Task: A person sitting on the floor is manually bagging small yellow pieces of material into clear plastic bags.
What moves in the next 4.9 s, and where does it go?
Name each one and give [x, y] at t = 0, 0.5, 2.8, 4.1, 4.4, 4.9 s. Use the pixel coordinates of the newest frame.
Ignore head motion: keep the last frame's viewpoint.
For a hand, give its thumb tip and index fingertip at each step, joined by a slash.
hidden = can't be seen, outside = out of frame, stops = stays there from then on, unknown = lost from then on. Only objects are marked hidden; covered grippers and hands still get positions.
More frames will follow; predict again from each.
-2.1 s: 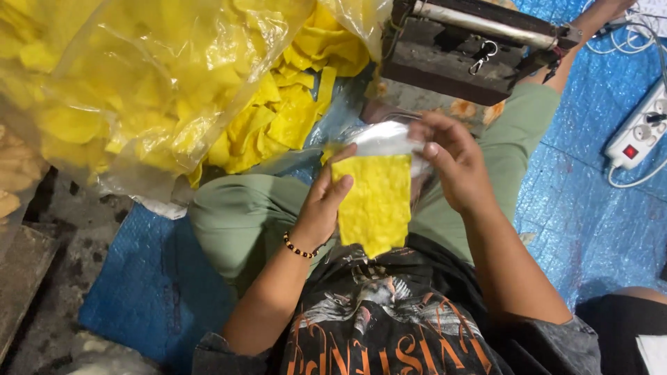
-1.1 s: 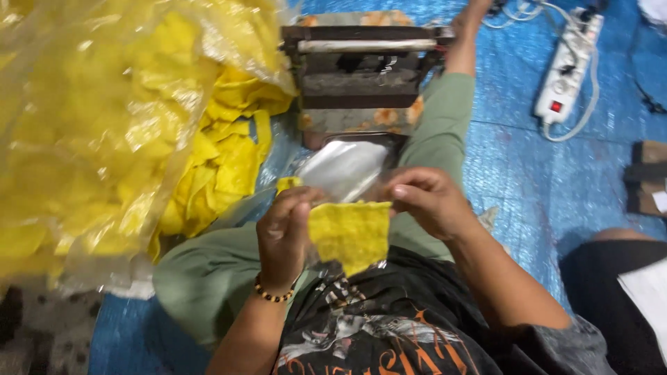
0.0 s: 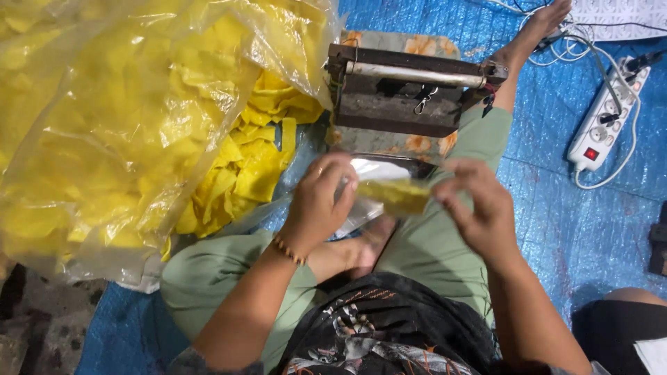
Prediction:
clear bag filled with yellow pieces: [390, 196] [394, 138] [347, 229] outside stops
small clear plastic bag: hidden hidden hidden hidden [355, 185] [362, 200]
left hand: [353, 182]/[356, 180] [364, 82]/[364, 84] [289, 221]/[291, 216] [349, 224]/[341, 200] [350, 223]/[343, 201] [352, 211]/[350, 197]
right hand: [433, 191]/[437, 191] [452, 88]/[452, 89] unknown

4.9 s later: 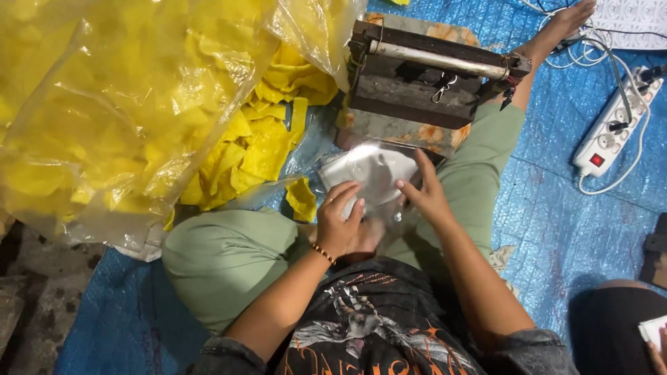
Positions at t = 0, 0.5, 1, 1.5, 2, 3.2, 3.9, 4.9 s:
small clear plastic bag: [373, 190] [361, 228] [343, 202] [343, 215] [221, 261] [344, 244] [333, 263] [260, 247]
small curled yellow piece: [300, 198] [300, 198] [300, 198] [300, 198] [298, 201] [352, 240] [331, 250] [255, 243]
left hand: [363, 199]/[362, 185] [341, 198]/[341, 181] [317, 202]/[317, 201] [304, 230]/[307, 224] [195, 259]/[190, 249] [347, 241]/[354, 206] [332, 275]/[333, 250] [241, 264]/[239, 258]
right hand: [398, 179]/[415, 151] [375, 206]/[378, 205] [368, 210]/[371, 165] [398, 157]/[391, 161] [312, 195]/[316, 192] [364, 222]/[359, 196] [333, 244]/[336, 239] [289, 142]/[291, 124]

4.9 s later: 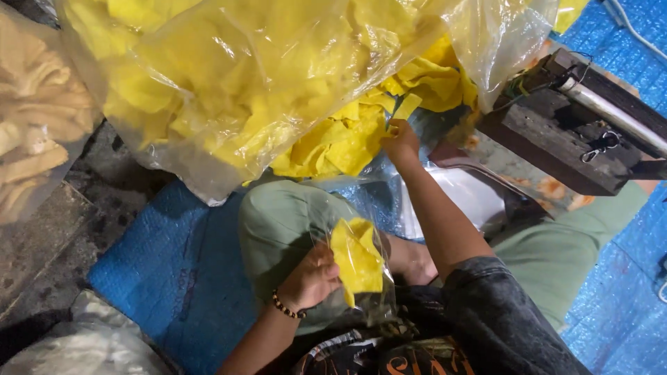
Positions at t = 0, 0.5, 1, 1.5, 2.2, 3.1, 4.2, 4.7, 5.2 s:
small clear plastic bag: [356, 260] [357, 236] [355, 236] [336, 238] [423, 266] [366, 222] [404, 259] [447, 326] [448, 298]
small curled yellow piece: [356, 256] [364, 237] [361, 236] [341, 231] [439, 270] [378, 246] [424, 281] [471, 357] [464, 325]
long flat yellow piece: [357, 144] [363, 141] [389, 136] [387, 139] [538, 253] [412, 234] [408, 234] [464, 277] [566, 269]
left hand: [334, 271]/[331, 262] [351, 253]/[354, 213] [345, 259]/[346, 217] [341, 258]/[331, 210] [411, 287]/[423, 232] [354, 245]/[364, 221] [394, 286]/[406, 237] [425, 349]/[455, 293] [429, 316]/[448, 254]
right hand: [384, 142]/[392, 123] [390, 139]/[400, 127] [403, 142]/[411, 131] [406, 144]/[419, 124] [589, 221]/[597, 224] [410, 300]/[407, 291] [399, 317]/[404, 308] [480, 256]/[473, 205] [614, 256]/[638, 244]

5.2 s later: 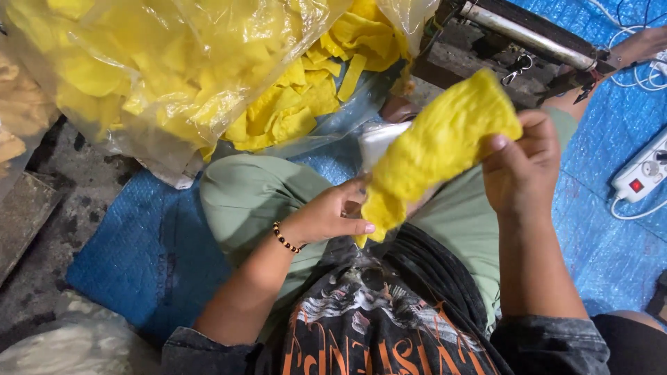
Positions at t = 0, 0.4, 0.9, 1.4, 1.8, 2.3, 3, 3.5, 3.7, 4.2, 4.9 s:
small clear plastic bag: [384, 214] [399, 248] [392, 242] [398, 209] [411, 196] [401, 185] [393, 231] [417, 214] [429, 187] [434, 169] [454, 147]
long flat yellow piece: [443, 138] [406, 225] [395, 225] [404, 189] [419, 168] [402, 176] [393, 232] [416, 216] [428, 192] [428, 176] [450, 153]
left hand: [368, 231]/[381, 176] [382, 290]/[384, 252] [377, 279]/[377, 252] [382, 251]/[387, 219] [388, 247]/[398, 212] [389, 156]/[397, 140] [379, 183]/[396, 183] [410, 161]/[429, 154] [409, 135]/[428, 127] [409, 119]/[411, 127] [418, 107]/[432, 97]
right hand: [502, 136]/[519, 123] [428, 211]/[420, 181] [390, 217]/[415, 176] [401, 180]/[434, 132] [421, 163]/[464, 107] [438, 161]/[436, 136] [412, 194]/[420, 196] [465, 167]/[463, 155] [490, 147]/[472, 145] [500, 153]/[502, 158] [509, 159]/[522, 155]

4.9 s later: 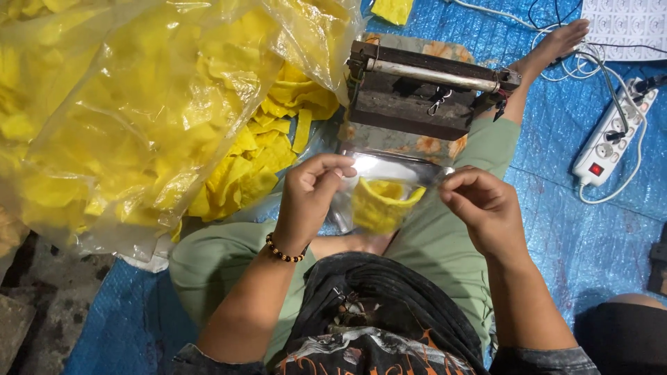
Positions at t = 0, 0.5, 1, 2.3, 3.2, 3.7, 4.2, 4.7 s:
small clear plastic bag: [386, 200] [420, 135] [412, 134] [372, 228] [594, 0] hidden hidden hidden
long flat yellow piece: [384, 206] [417, 139] [412, 137] [368, 233] [594, 0] hidden hidden hidden
small clear plastic bag: hidden hidden hidden hidden [357, 192] [339, 195] [315, 183] [361, 273]
left hand: [341, 175]/[351, 164] [392, 104]/[391, 108] [385, 79]/[384, 82] [301, 196]/[306, 190] [356, 200]/[348, 188] [347, 213]/[335, 191] [328, 199]/[298, 182] [345, 260]/[337, 235]
right hand: [441, 196]/[450, 191] [473, 112]/[475, 112] [468, 99]/[468, 101] [457, 234]/[444, 215] [525, 147]/[487, 110] [511, 309]/[522, 297] [500, 300]/[502, 297] [359, 238]/[362, 238]

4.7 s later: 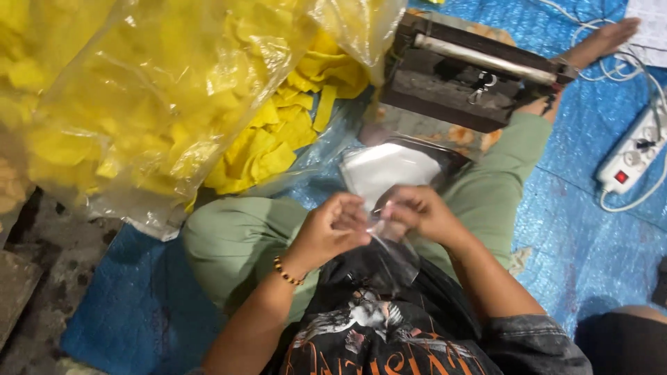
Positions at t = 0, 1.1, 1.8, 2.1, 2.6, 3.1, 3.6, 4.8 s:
small clear plastic bag: [386, 250] [258, 211] [345, 219] [356, 225] [335, 260] [301, 256] [318, 239] [370, 257]
flat rectangular yellow piece: hidden [299, 105] [362, 199] [353, 206] [326, 269] [299, 263] [316, 241] [370, 257]
long wavy yellow piece: hidden hidden hidden hidden hidden [312, 55] [377, 127] [434, 187]
left hand: [371, 234]/[364, 209] [235, 223]/[217, 186] [331, 209]/[338, 185] [347, 224]/[352, 189] [308, 269]/[317, 245] [278, 270]/[292, 234] [298, 250]/[304, 218] [351, 262]/[362, 227]
right hand: [386, 214]/[389, 214] [324, 109]/[328, 103] [398, 214]/[396, 197] [367, 245]/[369, 213] [349, 203]/[350, 207] [313, 81]/[317, 58] [399, 139]/[405, 126] [482, 185]/[490, 149]

